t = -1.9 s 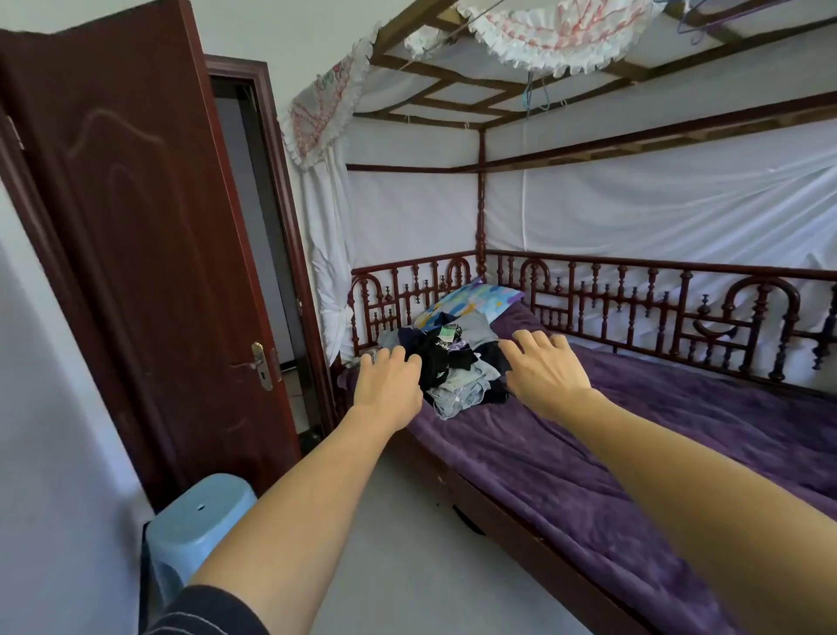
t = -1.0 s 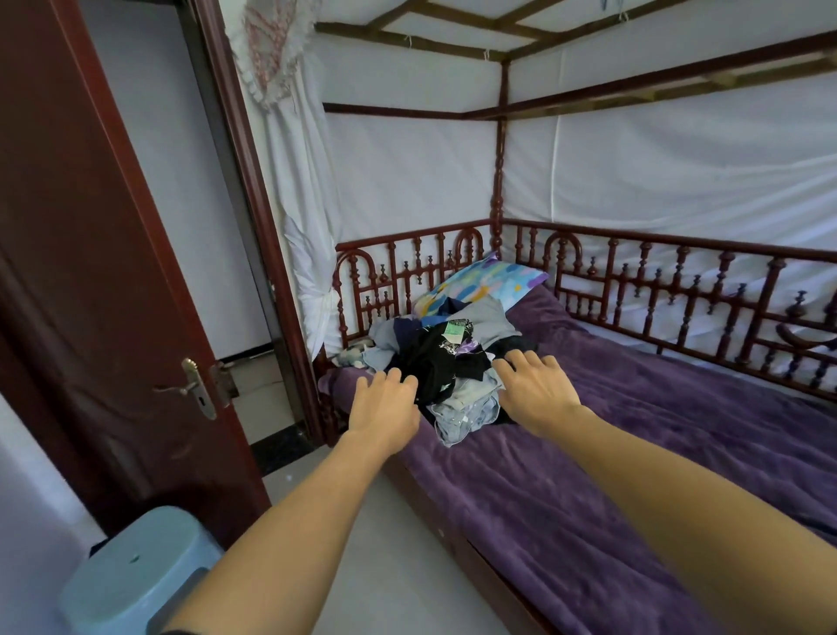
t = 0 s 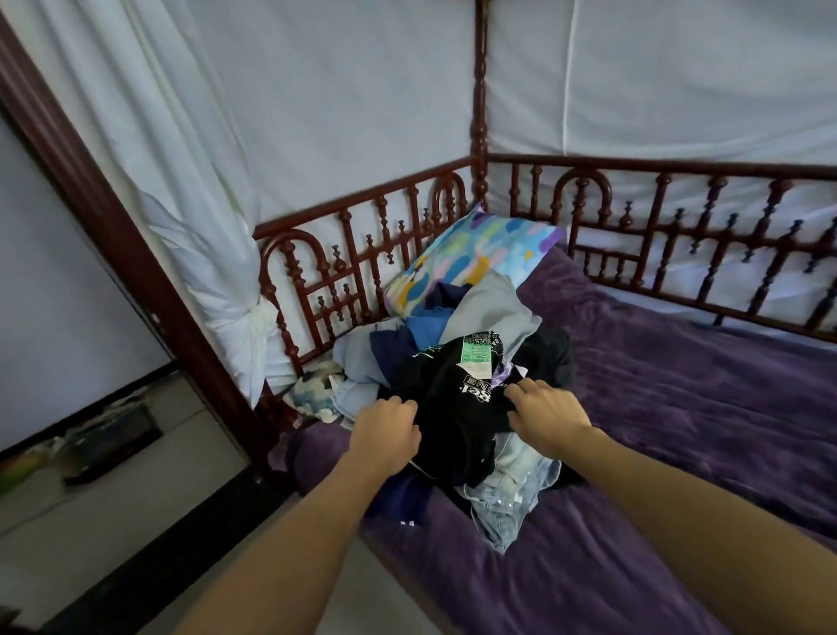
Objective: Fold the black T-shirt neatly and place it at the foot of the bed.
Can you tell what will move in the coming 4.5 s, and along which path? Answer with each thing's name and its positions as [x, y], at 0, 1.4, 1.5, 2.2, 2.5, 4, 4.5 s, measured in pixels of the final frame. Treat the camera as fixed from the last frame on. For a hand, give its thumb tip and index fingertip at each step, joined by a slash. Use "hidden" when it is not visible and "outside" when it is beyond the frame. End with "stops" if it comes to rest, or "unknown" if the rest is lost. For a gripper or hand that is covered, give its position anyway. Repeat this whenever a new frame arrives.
black T-shirt with green and white print: [458, 403] [461, 393] [480, 396] [630, 411] [686, 438] outside outside
left hand: [416, 418]/[408, 416] [470, 359]/[469, 353] [466, 361]/[478, 349] [628, 238]/[616, 237] [644, 241]/[643, 244] outside [729, 533]/[723, 519]
right hand: [510, 408]/[510, 393] [549, 407]/[551, 391] [585, 418]/[585, 400] outside outside outside outside

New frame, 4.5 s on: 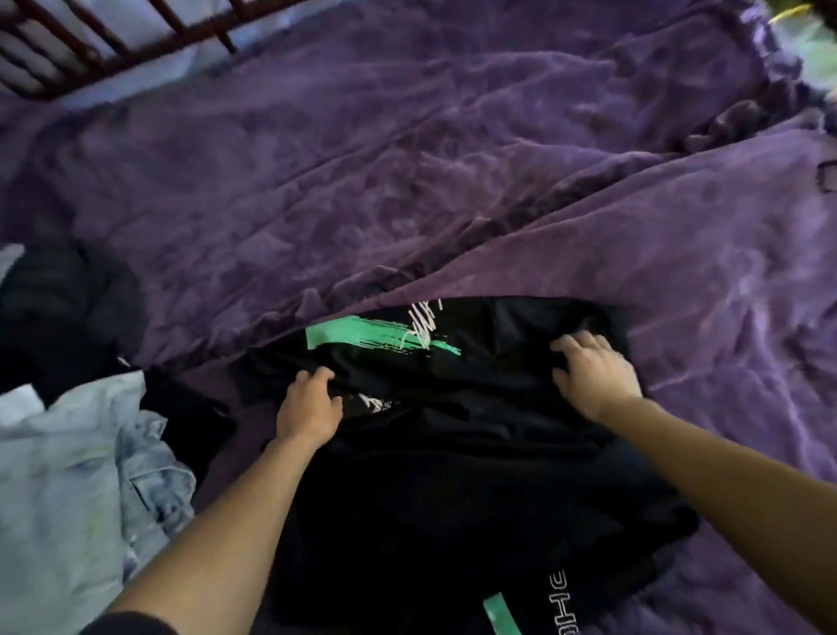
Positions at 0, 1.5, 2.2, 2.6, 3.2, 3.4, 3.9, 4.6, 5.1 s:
black T-shirt with green and white print: [464, 465] [455, 412] [475, 448] [468, 466] [462, 457] [455, 437] [469, 466] [478, 458] [467, 430]
left hand: [337, 397]/[331, 376] [315, 385]/[300, 373] [304, 593]/[273, 594] outside/[418, 628] [323, 560]/[308, 523] [397, 617]/[386, 547] outside/[369, 600] [361, 453]/[363, 427] [342, 315]/[335, 264]
right hand: [557, 370]/[556, 344] [515, 341]/[504, 320] [577, 627]/[554, 568] outside [622, 518]/[627, 485] [570, 601]/[555, 546] [615, 595]/[577, 553] [505, 313]/[506, 286] [472, 330]/[437, 309]

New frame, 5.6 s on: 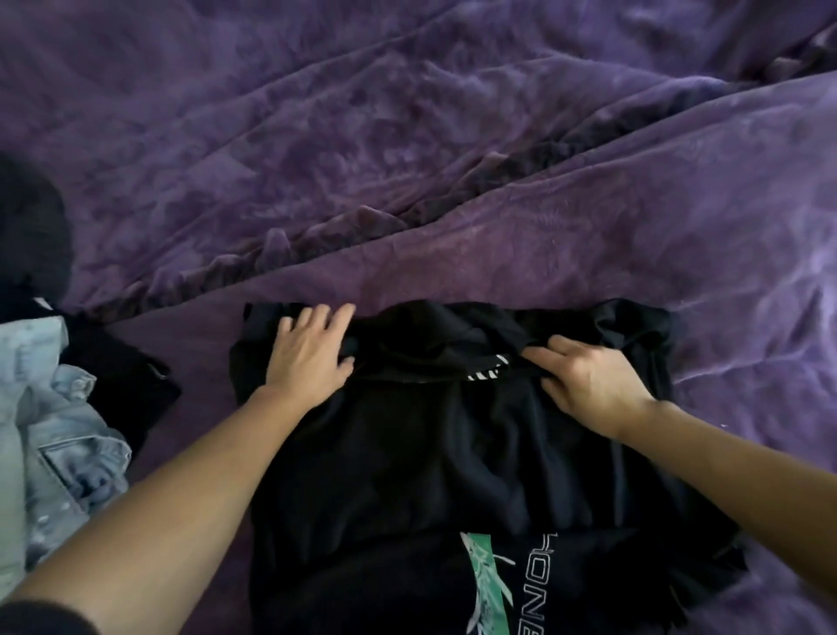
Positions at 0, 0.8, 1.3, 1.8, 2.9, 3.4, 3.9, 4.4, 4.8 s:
black T-shirt with green and white print: [471, 471] [409, 562] [438, 569] outside outside outside outside outside outside
left hand: [352, 359]/[346, 306] [294, 456]/[294, 446] [277, 406]/[280, 390] outside [425, 613]/[420, 580] [486, 624]/[482, 568] [419, 598]/[417, 570] outside [286, 630]/[273, 576]
right hand: [549, 384]/[529, 351] [531, 420]/[531, 397] [572, 375]/[598, 364] outside/[615, 601] [522, 624]/[531, 564] [511, 559]/[501, 501] [476, 625]/[487, 567] [271, 580]/[259, 550] [299, 526]/[300, 471]

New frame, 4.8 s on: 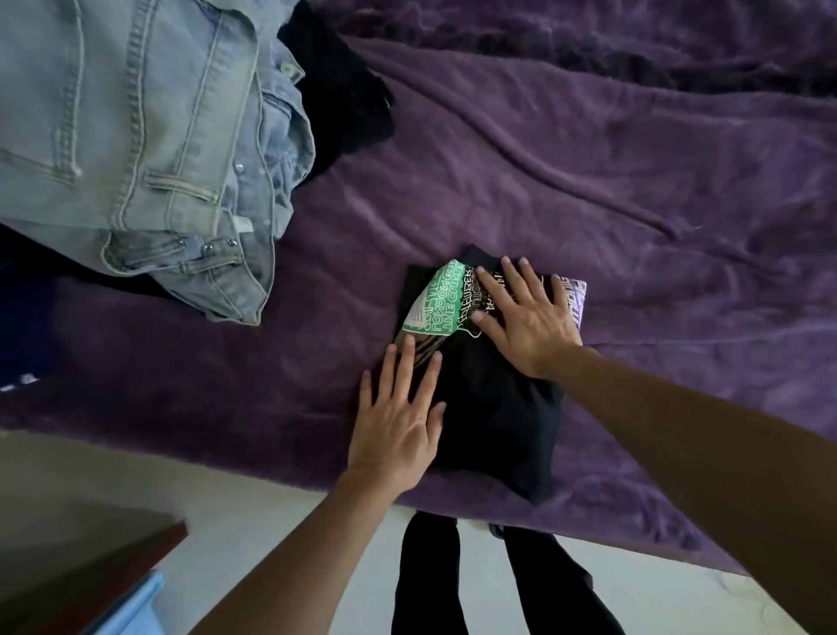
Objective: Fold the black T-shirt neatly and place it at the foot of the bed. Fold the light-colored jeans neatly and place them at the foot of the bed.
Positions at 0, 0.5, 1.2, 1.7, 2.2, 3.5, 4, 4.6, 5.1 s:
black T-shirt with green and white print: [484, 373] [484, 379] outside outside outside outside stops
light blue jeans: [118, 131] [118, 131] [118, 131] [118, 131] [118, 131] [118, 131] [118, 131] [118, 131] outside
left hand: [439, 402]/[430, 353] [505, 323]/[476, 237] outside outside outside outside unknown
right hand: [476, 315]/[483, 270] [522, 351]/[541, 300] outside outside outside outside outside/[547, 617] [157, 261]/[116, 162] outside

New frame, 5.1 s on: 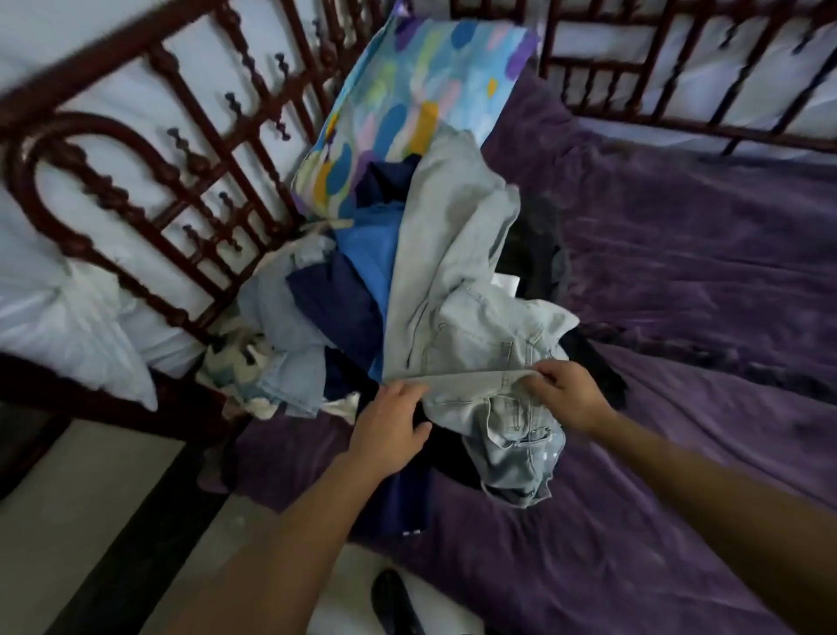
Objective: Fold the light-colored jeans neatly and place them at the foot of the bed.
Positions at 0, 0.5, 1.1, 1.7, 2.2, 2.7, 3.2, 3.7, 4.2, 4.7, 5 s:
light blue jeans: [464, 308] [481, 277] [436, 259] [505, 298] [631, 322] [611, 290] [781, 360] [792, 404] outside outside outside
left hand: [431, 419]/[427, 383] [397, 213]/[416, 198] [256, 138]/[263, 141] [342, 155]/[337, 166] [282, 230]/outside outside unknown
right hand: [525, 377]/[537, 394] [547, 339]/[559, 288] [500, 210]/[526, 227] outside outside unknown

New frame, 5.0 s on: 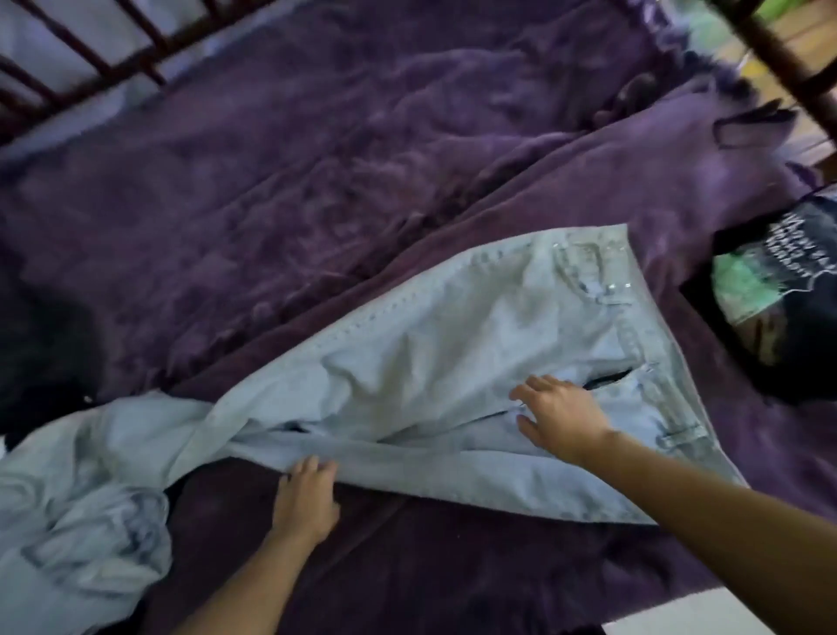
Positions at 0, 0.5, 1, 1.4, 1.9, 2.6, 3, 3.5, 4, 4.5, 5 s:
light blue jeans: [438, 386] [387, 456] [372, 493] [357, 499] [365, 476] [362, 447] [346, 456] [355, 465] [326, 522] [343, 533] [430, 448]
left hand: [341, 495]/[338, 458] outside/[246, 619] [223, 576]/[197, 523] [192, 587]/[187, 547] [207, 548]/[217, 498] [33, 478]/[73, 481] [68, 498]/[74, 477] [236, 593]/[244, 556] outside outside [496, 568]/[475, 537]
right hand: [516, 411]/[511, 388] [450, 565]/[433, 545] [328, 435]/[302, 398] [300, 393]/[309, 392] [289, 358]/[303, 375] [252, 309]/[262, 299] [332, 451]/[308, 435] [320, 564]/[321, 552] outside outside/[528, 603] [676, 520]/[665, 499]

